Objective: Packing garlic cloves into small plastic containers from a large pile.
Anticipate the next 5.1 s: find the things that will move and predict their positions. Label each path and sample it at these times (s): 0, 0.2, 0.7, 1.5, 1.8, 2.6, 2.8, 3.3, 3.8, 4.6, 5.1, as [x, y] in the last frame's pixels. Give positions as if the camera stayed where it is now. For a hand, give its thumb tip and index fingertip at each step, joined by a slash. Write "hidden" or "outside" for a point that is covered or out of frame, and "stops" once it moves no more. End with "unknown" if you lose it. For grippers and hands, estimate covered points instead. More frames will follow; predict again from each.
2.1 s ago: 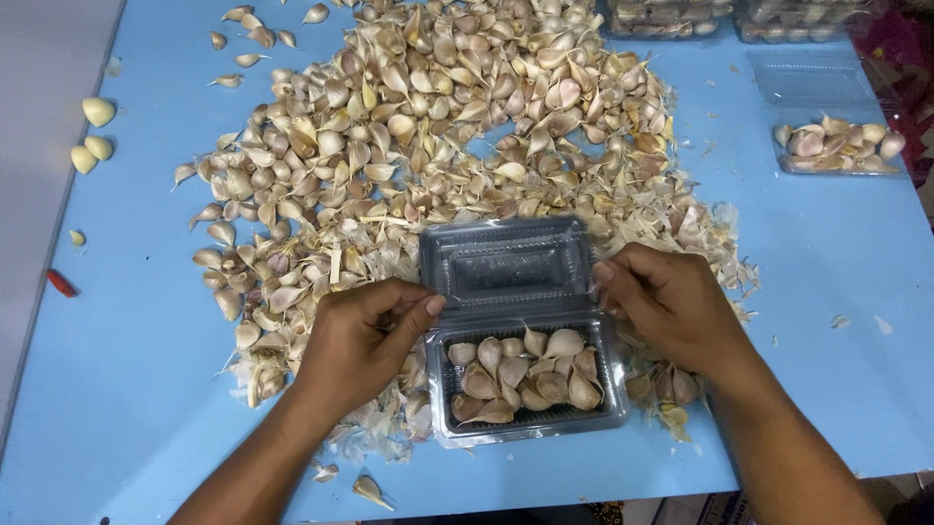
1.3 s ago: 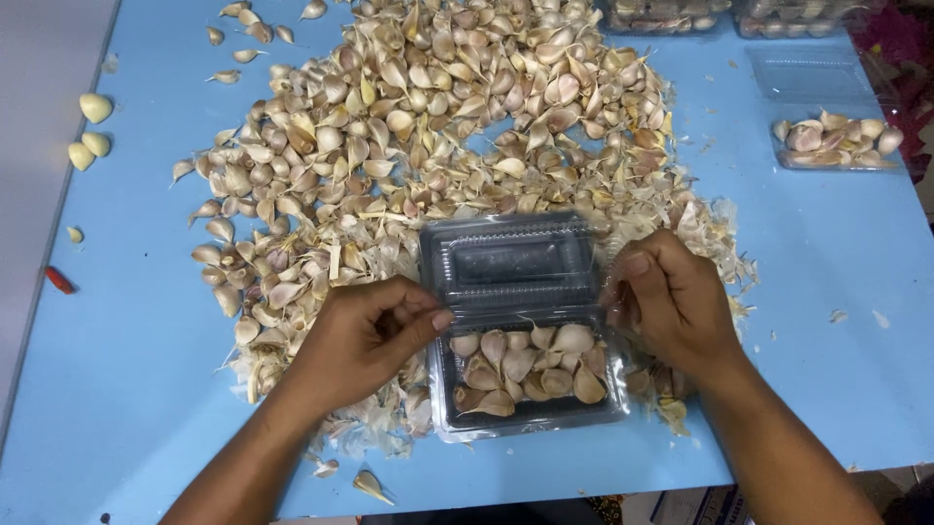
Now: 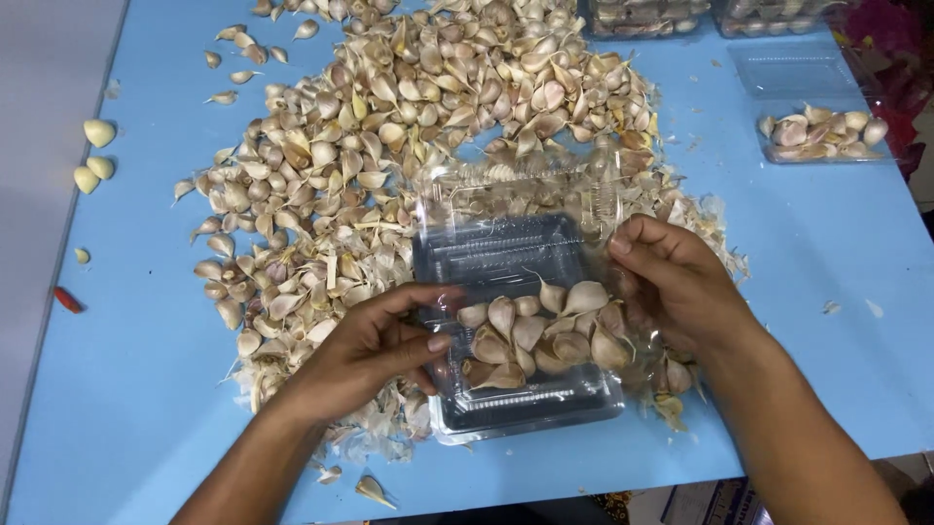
clear plastic clamshell container filled with garlic: [540, 332] [535, 338] [512, 312] [625, 274] [773, 184] [802, 121] [818, 97] [839, 46] [800, 72] stops
left hand: [437, 344]/[455, 295] [446, 355]/[472, 302] [423, 320]/[432, 291] [565, 203]/[599, 193] [711, 144]/[725, 120] [823, 69]/[819, 62] [869, 34]/[848, 36] [805, 3]/[819, 4] [764, 29]/[768, 19] [733, 53]/[731, 57] [741, 59]/[720, 53]
right hand: [625, 241]/[620, 255] [606, 252]/[608, 267] [593, 275]/[557, 247] [766, 264]/[706, 208] [886, 238]/[878, 178] outside outside outside [875, 114]/[930, 98] outside [932, 134]/outside

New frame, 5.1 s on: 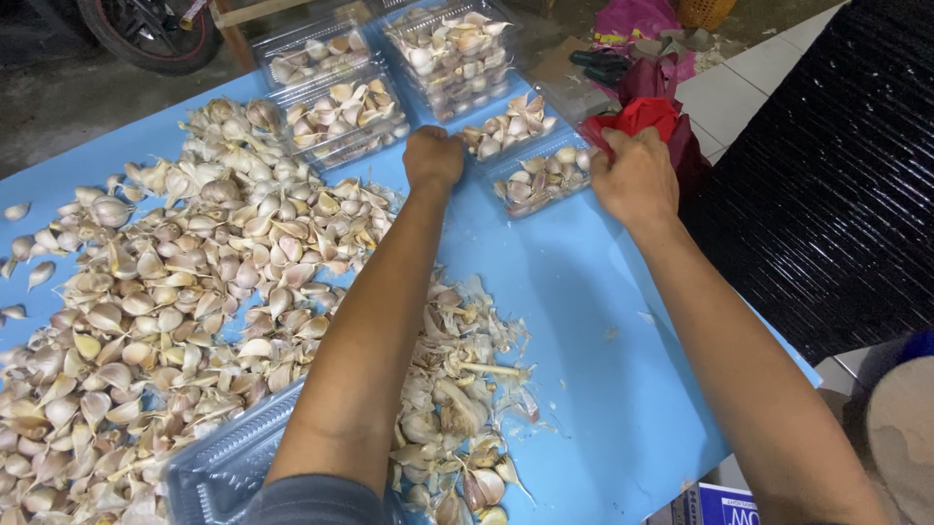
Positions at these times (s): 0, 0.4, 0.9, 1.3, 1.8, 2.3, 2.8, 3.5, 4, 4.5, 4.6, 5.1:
large handful of garlic cloves: hidden hidden hidden hidden hidden hidden [254, 332] [272, 311] [291, 299] [293, 300] [292, 299] [282, 294]
left hand: [461, 140]/[448, 139] [443, 164]/[416, 145] outside/[137, 473] outside/[78, 509] outside/[79, 512] outside outside [235, 353]/[234, 311] [280, 350]/[271, 299] [288, 340]/[280, 293] [289, 337]/[279, 294] [285, 323]/[279, 283]
right hand: [601, 159]/[605, 139] [598, 153]/[608, 128] [534, 174]/[549, 138] [486, 187]/[508, 143] [477, 179]/[505, 132] [285, 353]/[260, 331] [285, 332]/[259, 311] [311, 323]/[294, 285] [316, 326]/[295, 283] [320, 323]/[300, 281] [319, 322]/[302, 281] [297, 321]/[280, 282]

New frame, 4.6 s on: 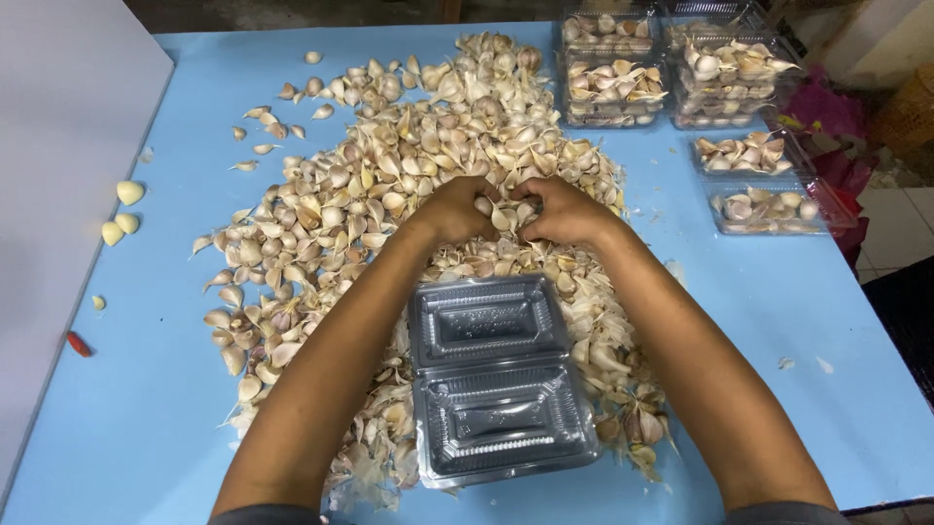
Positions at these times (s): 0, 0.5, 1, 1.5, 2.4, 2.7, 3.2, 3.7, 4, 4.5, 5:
large handful of garlic cloves: [508, 213] [510, 204] [517, 209] [501, 279] [494, 431] stops
left hand: [498, 241]/[497, 204] [502, 229]/[504, 195] [512, 204]/[509, 187] [493, 276]/[497, 252] [450, 430]/[476, 423] [443, 423]/[461, 411] [430, 416]/[437, 383] [395, 374]/[388, 377] [316, 335]/[323, 307] [414, 383]/[411, 371] [420, 389]/[420, 374]
right hand: [523, 242]/[517, 204] [518, 231]/[511, 194] [516, 222]/[514, 200] [525, 306]/[502, 262] [544, 413]/[521, 380] [538, 392]/[513, 367] [525, 407]/[511, 394] [605, 331]/[603, 318] [621, 319]/[605, 290] [518, 388]/[501, 364] [587, 326]/[580, 315]

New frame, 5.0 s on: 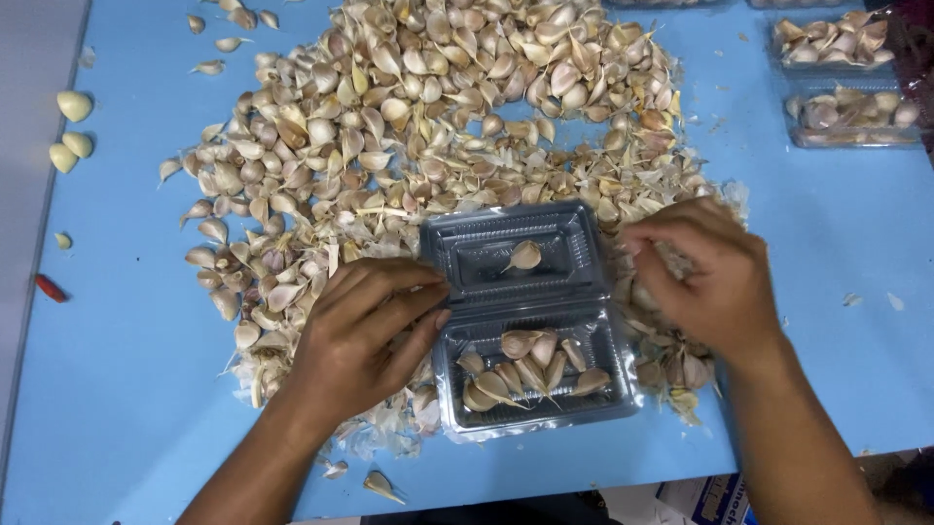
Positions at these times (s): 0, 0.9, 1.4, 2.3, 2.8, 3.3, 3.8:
single garlic clove with a thin stem: [525, 255] [541, 273] hidden hidden hidden hidden hidden
small handful of garlic cloves: hidden hidden hidden [579, 78] [579, 78] [558, 88] [560, 100]
left hand: [445, 318]/[444, 301] [512, 443]/[511, 393] [514, 436]/[536, 366] [518, 423]/[517, 368] [515, 404]/[508, 356] [498, 365]/[485, 328] [405, 295]/[427, 284]
right hand: [635, 245]/[629, 232] [567, 296]/[544, 287] [597, 347]/[573, 326] [603, 325]/[596, 309] [629, 107]/[627, 55] [586, 115]/[560, 84] [584, 126]/[553, 90]

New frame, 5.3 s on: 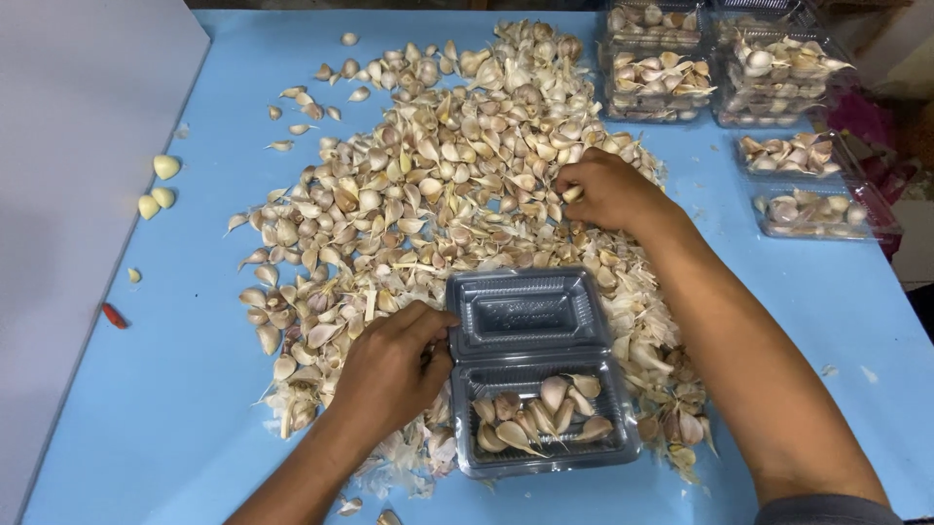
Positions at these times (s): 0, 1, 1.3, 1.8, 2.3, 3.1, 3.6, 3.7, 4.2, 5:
small handful of garlic cloves: [569, 194] [578, 322] [546, 397] [559, 408] [568, 413] stops
left hand: [437, 351]/[452, 325] [439, 351]/[454, 324] [437, 351]/[455, 327] [525, 468]/[535, 432] [522, 456]/[531, 418] [529, 460]/[532, 417] [528, 457]/[533, 414] stops
right hand: [572, 214]/[562, 193] [583, 340]/[552, 323] [557, 423]/[526, 404] [571, 429]/[542, 390] [598, 416]/[569, 385] [607, 373]/[597, 358] [617, 394]/[583, 383] [600, 401]/[572, 391] [616, 381]/[623, 386] [591, 358]/[588, 347]

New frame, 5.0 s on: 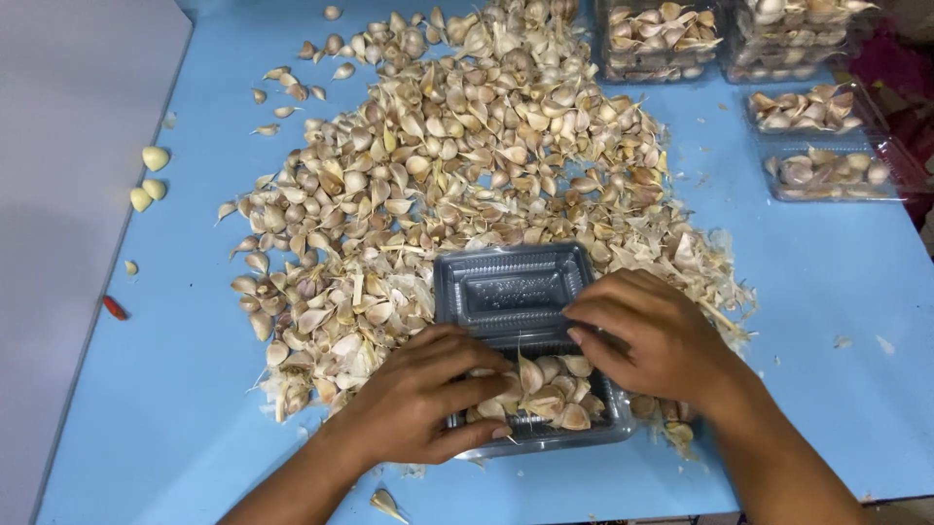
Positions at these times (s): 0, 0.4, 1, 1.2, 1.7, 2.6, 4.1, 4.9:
left hand: [505, 428]/[511, 388] [489, 396]/[490, 371] [482, 444]/[511, 391] [485, 402]/[489, 392] [493, 396]/[504, 376] [506, 482]/[519, 416] [270, 278]/[221, 237] [282, 267]/[261, 244]
right hand: [576, 329]/[572, 318] [577, 320]/[571, 300] [547, 362]/[537, 358] [554, 377]/[539, 372] [538, 384]/[525, 374] [549, 412]/[548, 402] [557, 375]/[548, 369] [553, 371]/[551, 375]

